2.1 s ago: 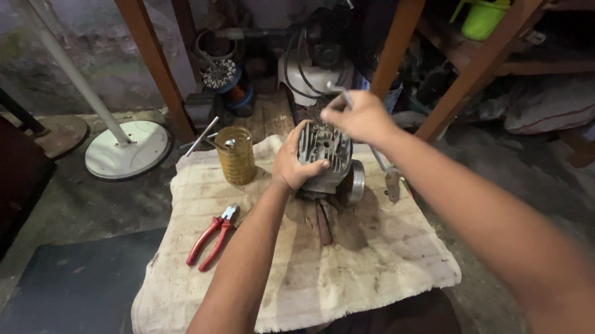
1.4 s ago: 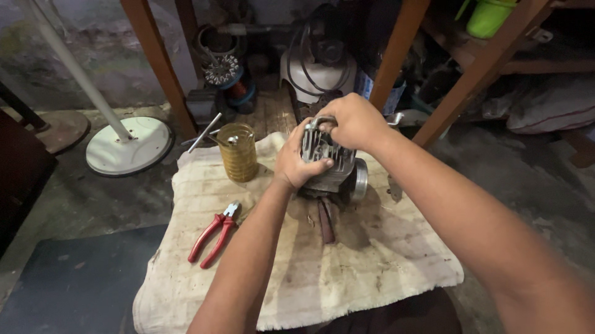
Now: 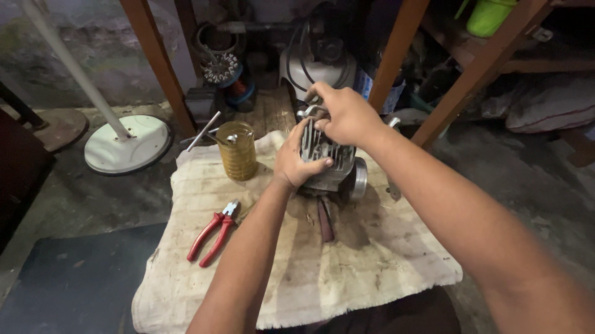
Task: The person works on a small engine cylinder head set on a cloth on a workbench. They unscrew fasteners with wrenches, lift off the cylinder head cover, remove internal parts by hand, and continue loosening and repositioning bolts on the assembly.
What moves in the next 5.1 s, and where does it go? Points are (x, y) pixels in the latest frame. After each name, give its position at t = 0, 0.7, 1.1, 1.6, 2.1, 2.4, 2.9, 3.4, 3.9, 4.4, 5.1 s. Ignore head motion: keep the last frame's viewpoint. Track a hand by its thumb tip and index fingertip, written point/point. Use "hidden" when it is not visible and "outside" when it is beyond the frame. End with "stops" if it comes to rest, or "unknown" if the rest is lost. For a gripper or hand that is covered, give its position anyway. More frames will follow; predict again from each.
silver offset ring wrench: (349, 116) (351, 117) (350, 117) (353, 115) (374, 126) (377, 128) (361, 116) (406, 199) (402, 160) (386, 186) (399, 150)
left hand: (330, 163)/(307, 117) (330, 164)/(308, 117) (329, 163)/(308, 116) (328, 166)/(310, 113) (323, 156)/(314, 119) (323, 157)/(316, 121) (325, 160)/(312, 119) (323, 157)/(312, 119) (322, 156)/(313, 118) (323, 150)/(311, 115) (326, 163)/(316, 123)
right hand: (317, 126)/(309, 96) (323, 124)/(315, 97) (319, 124)/(311, 97) (332, 122)/(310, 110) (351, 113)/(351, 107) (360, 136)/(359, 125) (325, 135)/(323, 125) (379, 196)/(380, 186) (359, 143)/(366, 151) (352, 140)/(353, 161) (412, 158)/(419, 160)

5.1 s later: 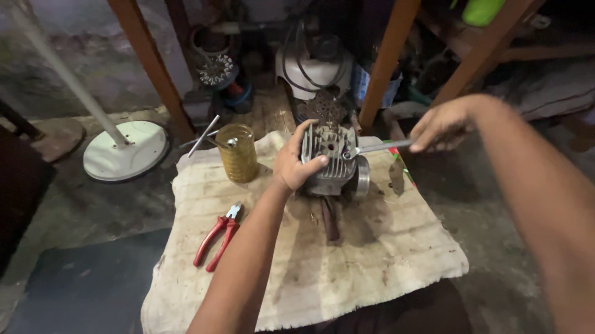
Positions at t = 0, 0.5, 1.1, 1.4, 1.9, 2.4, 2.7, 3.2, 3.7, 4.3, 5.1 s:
silver offset ring wrench: (398, 144) (315, 120) (360, 186) (393, 186) (365, 142) (376, 136) (373, 141) (371, 138) (370, 135) stops
finned metal cylinder head: (329, 151) (326, 153) (324, 141) (323, 141) (323, 142) (325, 142) (323, 139) stops
small engine block with flywheel: (330, 184) (327, 185) (324, 176) (323, 176) (324, 178) (325, 177) (324, 175) (321, 173) stops
left hand: (326, 161)/(314, 121) (321, 162)/(306, 124) (318, 144)/(308, 113) (315, 145)/(306, 113) (315, 147)/(306, 114) (318, 146)/(308, 114) (317, 139)/(306, 111) (314, 140)/(304, 112) (311, 131)/(310, 110) (329, 151)/(315, 119) (329, 155)/(317, 121)
right hand: (411, 151)/(419, 153) (286, 101)/(289, 81) (363, 204)/(352, 203) (373, 189)/(368, 184) (342, 152)/(347, 140) (342, 149)/(345, 116) (341, 145)/(346, 126) (338, 145)/(345, 121) (342, 137)/(346, 115) stops

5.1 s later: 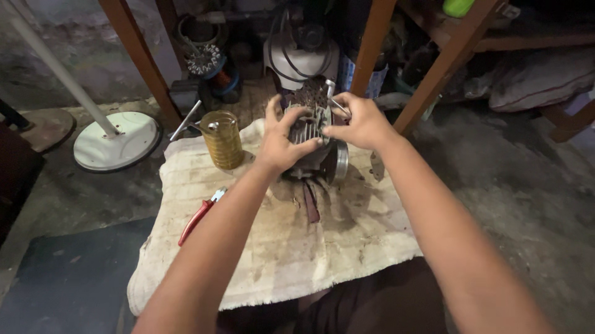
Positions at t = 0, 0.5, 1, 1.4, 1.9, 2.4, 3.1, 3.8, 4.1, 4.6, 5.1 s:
silver offset ring wrench: (359, 122) (357, 122) (361, 121) (362, 122) (362, 123) (362, 121) (362, 123) (359, 136) (361, 135) (362, 130) (363, 131)
left hand: (318, 145)/(306, 111) (324, 145)/(318, 117) (326, 137)/(321, 122) (330, 136)/(321, 115) (323, 137)/(321, 120) (325, 136)/(323, 119) (346, 126)/(322, 111) (305, 118)/(301, 105) stops
right hand: (326, 130)/(333, 103) (330, 135)/(335, 101) (329, 136)/(333, 106) (329, 144)/(334, 107) (331, 145)/(333, 109) (332, 144)/(335, 110) (334, 143)/(335, 110) (328, 136)/(332, 120) (327, 138)/(341, 112) (330, 134)/(339, 109) (328, 136)/(336, 124)

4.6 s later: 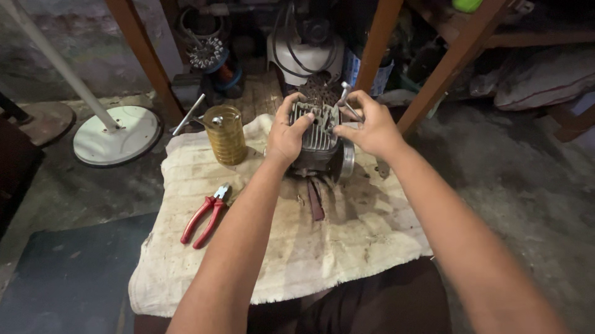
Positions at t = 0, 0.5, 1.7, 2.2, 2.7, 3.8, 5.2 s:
silver offset ring wrench: (366, 127) (367, 128) (358, 132) (357, 131) (393, 179) (357, 187) (357, 187)
flat rusty metal tool: (382, 167) (382, 167) (382, 167) (382, 167) (382, 167) (382, 160) (398, 167)
right hand: (333, 131)/(342, 106) (332, 133)/(340, 121) (333, 132)/(336, 121) (333, 130)/(333, 117) (373, 179)/(379, 169) (376, 173)/(388, 169) (416, 150)/(415, 153)

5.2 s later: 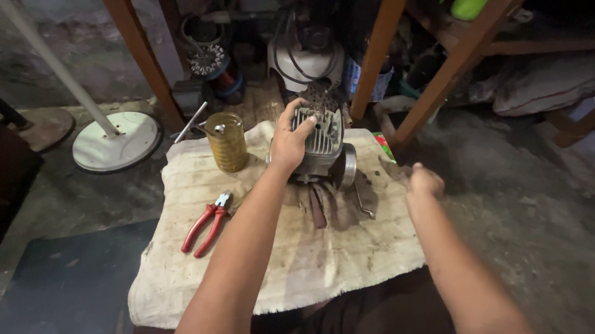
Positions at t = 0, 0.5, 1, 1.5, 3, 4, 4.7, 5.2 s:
finned metal cylinder head: (316, 131) (315, 132) (315, 137) (317, 133) (324, 123) (323, 120) (317, 125) (319, 125)
flat rusty metal tool: (398, 173) hidden hidden hidden (386, 176) stops
left hand: (313, 119)/(308, 103) (317, 166)/(297, 96) (320, 173)/(299, 114) (321, 171)/(298, 113) (323, 171)/(302, 116) (322, 168)/(299, 112) (323, 170)/(302, 118) (324, 169)/(307, 119)
right hand: (416, 156)/(415, 159) (306, 133)/(328, 96) (291, 150)/(306, 110) (294, 142)/(309, 89) (366, 132)/(303, 123) (322, 148)/(300, 105) (319, 152)/(294, 116) (317, 153)/(295, 112)

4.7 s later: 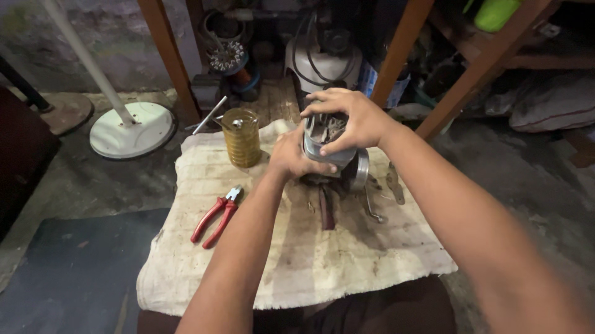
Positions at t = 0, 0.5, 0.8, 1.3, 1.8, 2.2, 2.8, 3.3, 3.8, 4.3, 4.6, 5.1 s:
finned metal cylinder head: (330, 127) (331, 127) (331, 121) (334, 126) (342, 97) (343, 98) (338, 101) (332, 128) stops
flat rusty metal tool: (394, 184) (394, 184) (394, 184) (394, 184) (394, 184) (394, 184) (394, 184) (394, 184) (394, 184) (393, 184) (397, 177) (354, 109)
right hand: (329, 154)/(307, 117) (328, 156)/(309, 113) (335, 148)/(306, 111) (336, 151)/(312, 111) (349, 112)/(328, 79) (346, 114)/(324, 87) (336, 119)/(314, 90) (337, 152)/(312, 117) (342, 154)/(342, 83) (387, 188)/(402, 173) (392, 174)/(400, 180) (366, 116)/(369, 113)

